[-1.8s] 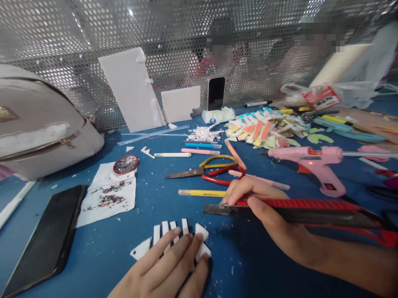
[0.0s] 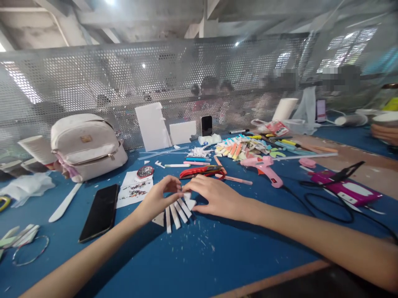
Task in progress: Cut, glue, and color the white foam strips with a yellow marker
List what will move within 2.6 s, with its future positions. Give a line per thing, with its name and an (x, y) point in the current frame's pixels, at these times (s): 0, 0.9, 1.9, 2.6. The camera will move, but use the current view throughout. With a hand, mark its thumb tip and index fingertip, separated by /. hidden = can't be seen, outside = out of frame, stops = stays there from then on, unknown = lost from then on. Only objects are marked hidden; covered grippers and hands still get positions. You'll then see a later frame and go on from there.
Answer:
white foam fish skeleton: (176, 211) (175, 164) (169, 174) (178, 170)
left hand: (184, 192)/(184, 186) (176, 151)/(175, 151) (176, 157)/(176, 158) (175, 157)/(176, 156)
right hand: (193, 207)/(185, 195) (180, 149)/(164, 150) (175, 156)/(171, 155) (173, 155)/(174, 153)

